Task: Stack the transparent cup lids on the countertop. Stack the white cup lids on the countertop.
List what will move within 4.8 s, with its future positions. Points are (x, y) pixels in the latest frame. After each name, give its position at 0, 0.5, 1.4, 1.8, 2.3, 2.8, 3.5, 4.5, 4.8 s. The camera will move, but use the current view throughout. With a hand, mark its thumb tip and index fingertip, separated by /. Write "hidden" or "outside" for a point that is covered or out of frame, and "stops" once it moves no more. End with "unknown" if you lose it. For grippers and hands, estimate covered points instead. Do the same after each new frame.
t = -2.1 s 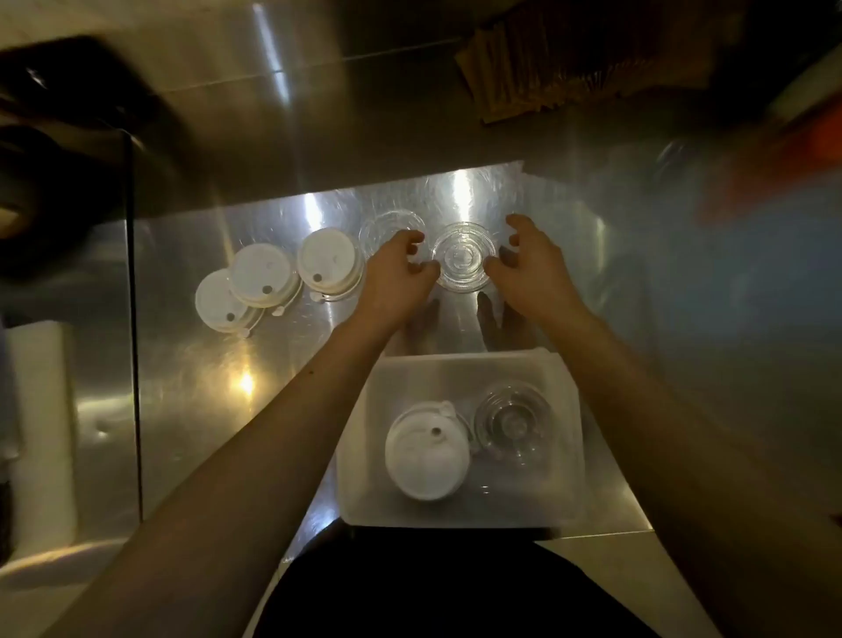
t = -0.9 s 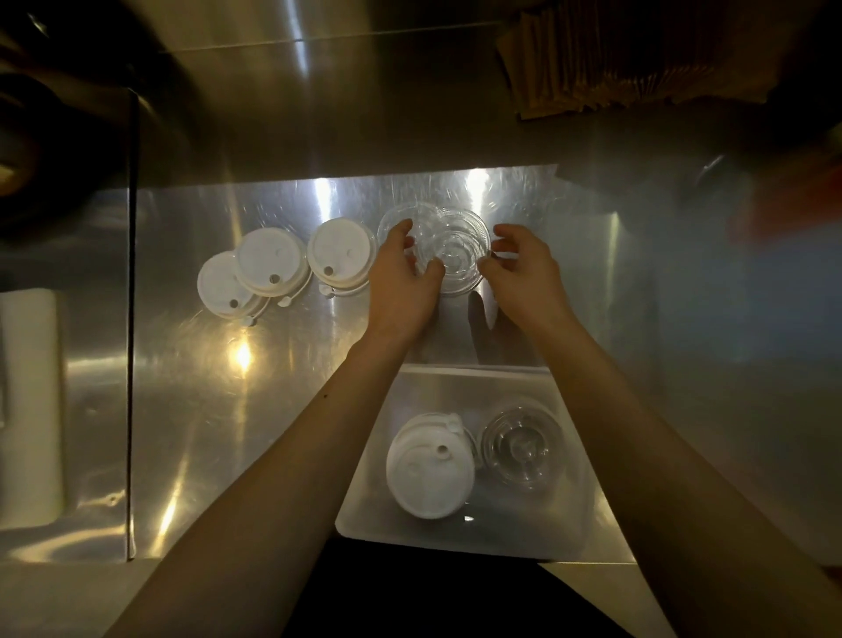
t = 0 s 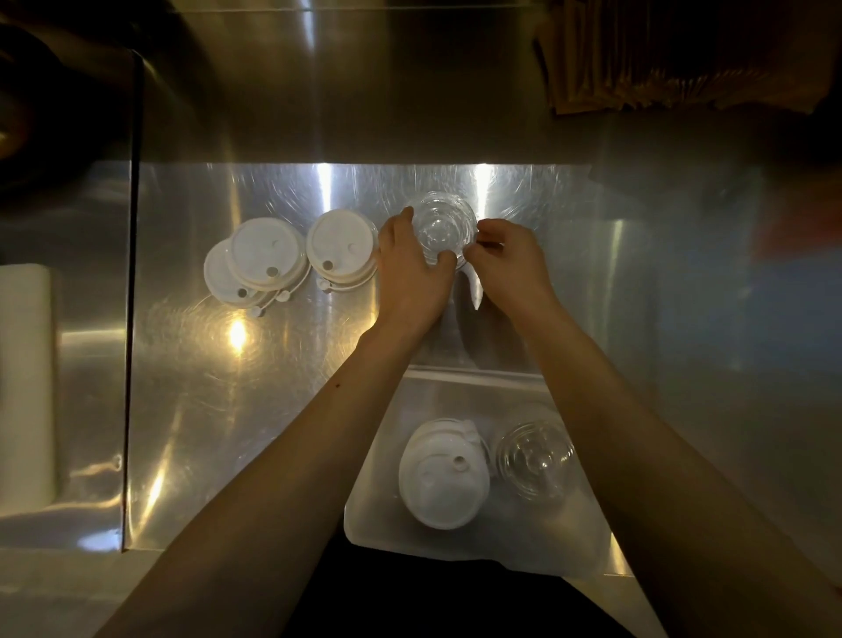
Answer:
transparent cup lid: (442, 226) (459, 228) (467, 238) stops
transparent cup lid: (445, 234) (459, 236) (469, 243) hidden hidden hidden hidden hidden hidden
small stack of white cup lids: (267, 254) (267, 254) (267, 254) (267, 254) (267, 254) (267, 254) (270, 252) (294, 259) (328, 247)
left hand: (451, 252)/(418, 213) (453, 258)/(446, 233) (443, 258)/(422, 219) (385, 285)/(369, 248) (269, 303)/(251, 266) (210, 287)/(187, 249) (231, 271)/(216, 236) (244, 269)/(237, 239) (285, 257)/(276, 228)
right hand: (469, 248)/(467, 251) (484, 251)/(485, 251) (498, 259)/(511, 223) (462, 279)/(472, 238) (358, 300)/(375, 258) (250, 285)/(274, 249) (249, 269)/(272, 231) (304, 284)/(329, 250) (341, 268)/(362, 240)

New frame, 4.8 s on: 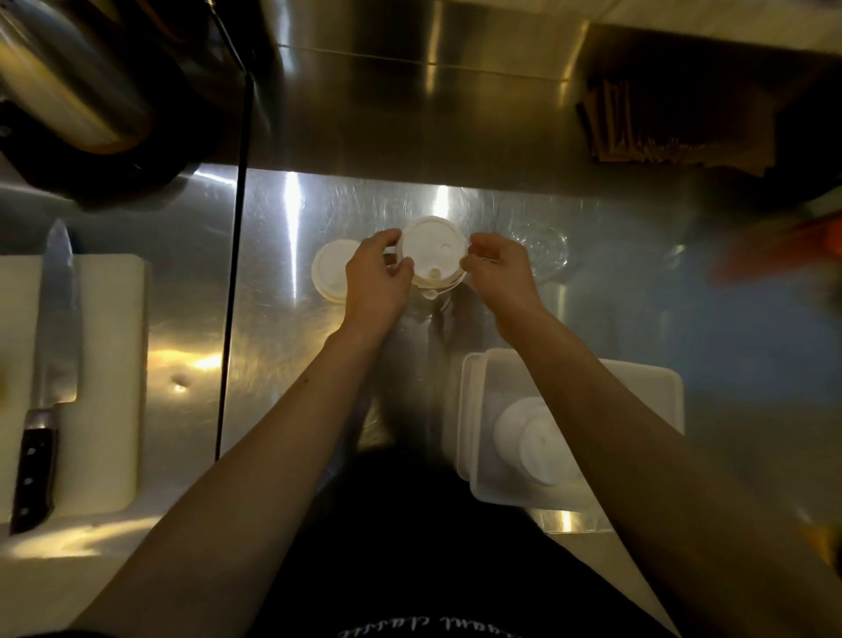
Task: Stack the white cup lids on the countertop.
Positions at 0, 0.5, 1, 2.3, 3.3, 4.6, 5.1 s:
small stack of white cup lids: (338, 270) (338, 270) (338, 270) (338, 270) (338, 270) (394, 247) (438, 243)
left hand: (414, 254)/(401, 230) (419, 248)/(408, 227) (415, 242)/(408, 223) (415, 237)/(406, 213) (303, 285)/(285, 259) (370, 245)/(358, 222) (419, 239)/(412, 218)
right hand: (461, 265)/(468, 244) (458, 258)/(467, 236) (460, 256)/(468, 238) (460, 264)/(478, 240) (366, 266)/(371, 230) (416, 255)/(428, 233) (461, 254)/(471, 234)

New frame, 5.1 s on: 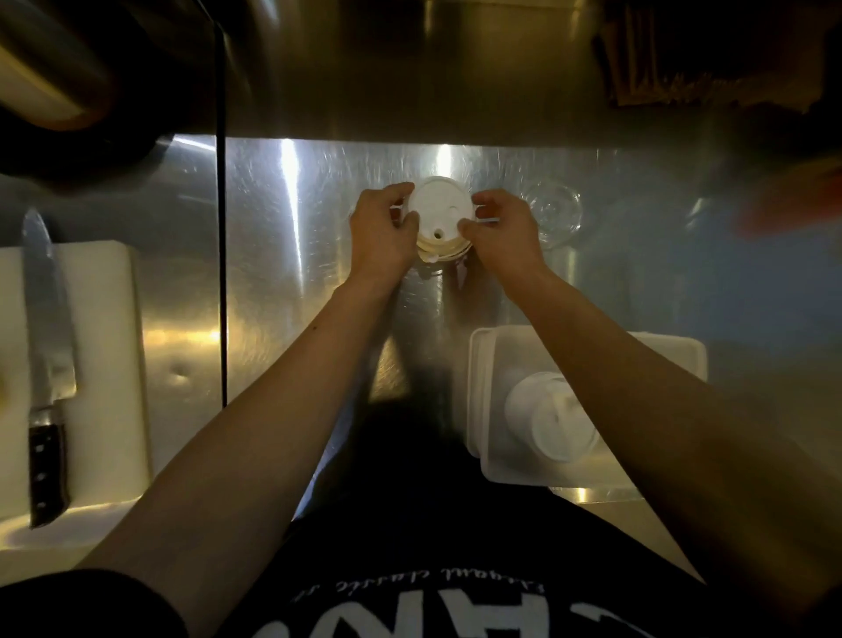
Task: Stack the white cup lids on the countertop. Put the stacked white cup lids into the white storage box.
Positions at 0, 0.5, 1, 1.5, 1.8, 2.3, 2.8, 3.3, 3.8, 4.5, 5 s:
small stack of white cup lids: (439, 212) (444, 215) (444, 216) (445, 217) (444, 218) (442, 226) (441, 229) (450, 226) (511, 286) (587, 398) (571, 410)
left hand: (418, 209)/(409, 185) (422, 209)/(420, 189) (417, 207)/(421, 187) (418, 207)/(419, 189) (416, 208)/(414, 193) (418, 224)/(413, 214) (418, 228)/(421, 221) (422, 226)/(410, 207) (472, 286)/(463, 262) (555, 415)/(555, 390) (544, 418)/(541, 388)
right hand: (464, 223)/(475, 200) (466, 229)/(477, 208) (462, 232)/(477, 210) (463, 234)/(475, 212) (460, 235)/(475, 210) (466, 241)/(477, 225) (463, 237)/(477, 221) (479, 237)/(490, 215) (547, 299)/(559, 272) (625, 414)/(625, 380) (610, 431)/(612, 401)

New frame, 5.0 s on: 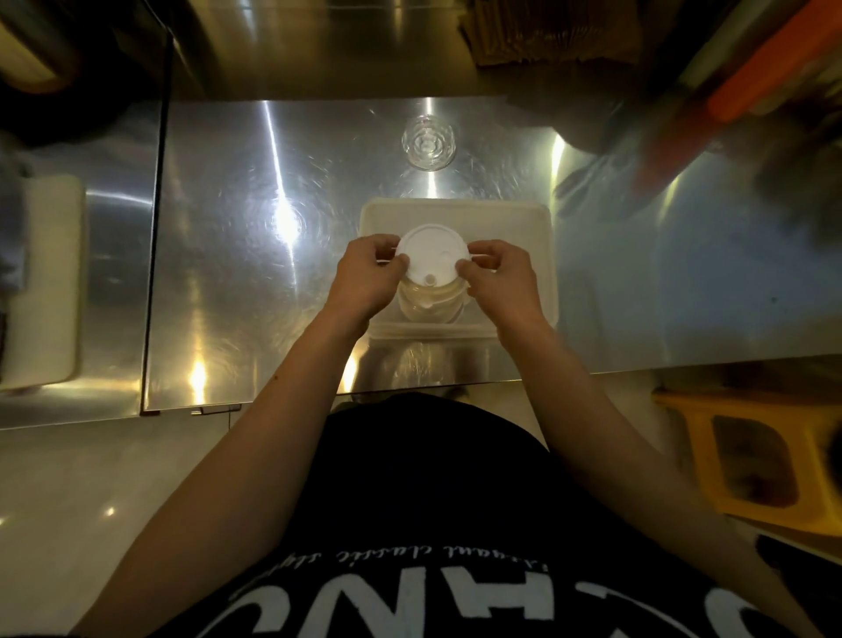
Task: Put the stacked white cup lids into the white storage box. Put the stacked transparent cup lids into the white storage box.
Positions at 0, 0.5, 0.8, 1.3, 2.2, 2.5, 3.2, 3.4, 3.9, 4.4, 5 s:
transparent cup lid: (429, 142) (429, 142) (429, 142) (429, 142) (429, 142) (429, 142) (429, 142) (429, 142) (423, 152) (445, 131) (502, 184)
small stack of white cup lids: (432, 257) (433, 274) (432, 274) stops
left hand: (402, 256)/(405, 240) (408, 269)/(409, 254) (409, 274)/(409, 256) (409, 266)/(401, 242) (415, 164)/(400, 151) (409, 127)/(393, 114) (409, 135)/(394, 123) (409, 134)/(396, 120) (397, 140)/(398, 129) (408, 125)/(412, 107) (471, 172)/(478, 156)
right hand: (460, 263)/(468, 249) (457, 283)/(466, 267) (456, 283)/(466, 267) (457, 277)/(470, 258) (480, 173)/(491, 142) (462, 131)/(475, 103) (448, 132)/(459, 114) (449, 142)/(457, 126) (446, 152)/(451, 149) (475, 139)/(478, 129) (533, 209)/(537, 190)

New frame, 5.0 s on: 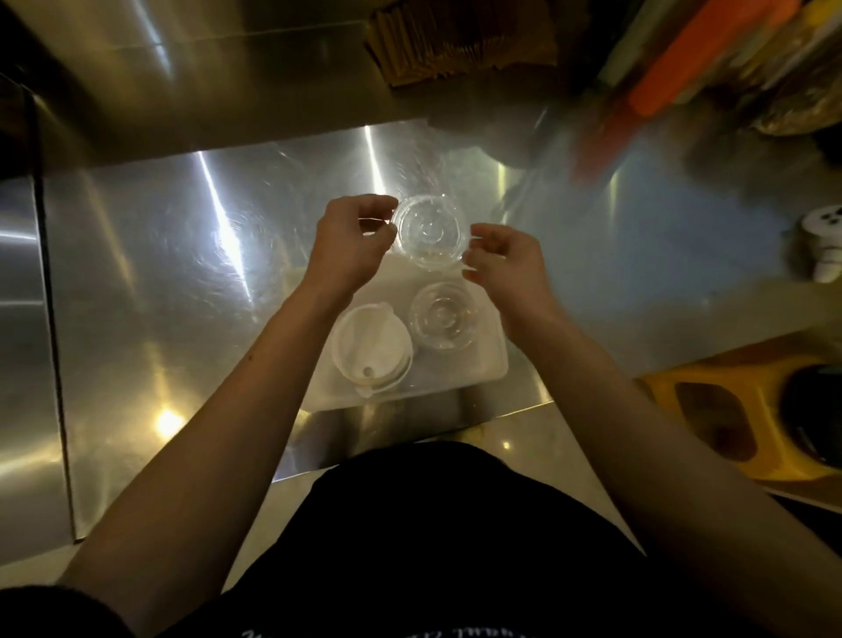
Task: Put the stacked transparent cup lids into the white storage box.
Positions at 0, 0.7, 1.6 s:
transparent cup lid: (430, 232) (446, 309) (444, 313)
left hand: (393, 231)/(399, 209) (416, 292)/(425, 270) (417, 295)/(428, 273)
right hand: (465, 258)/(468, 234) (464, 348)/(471, 317) (450, 342)/(463, 319)

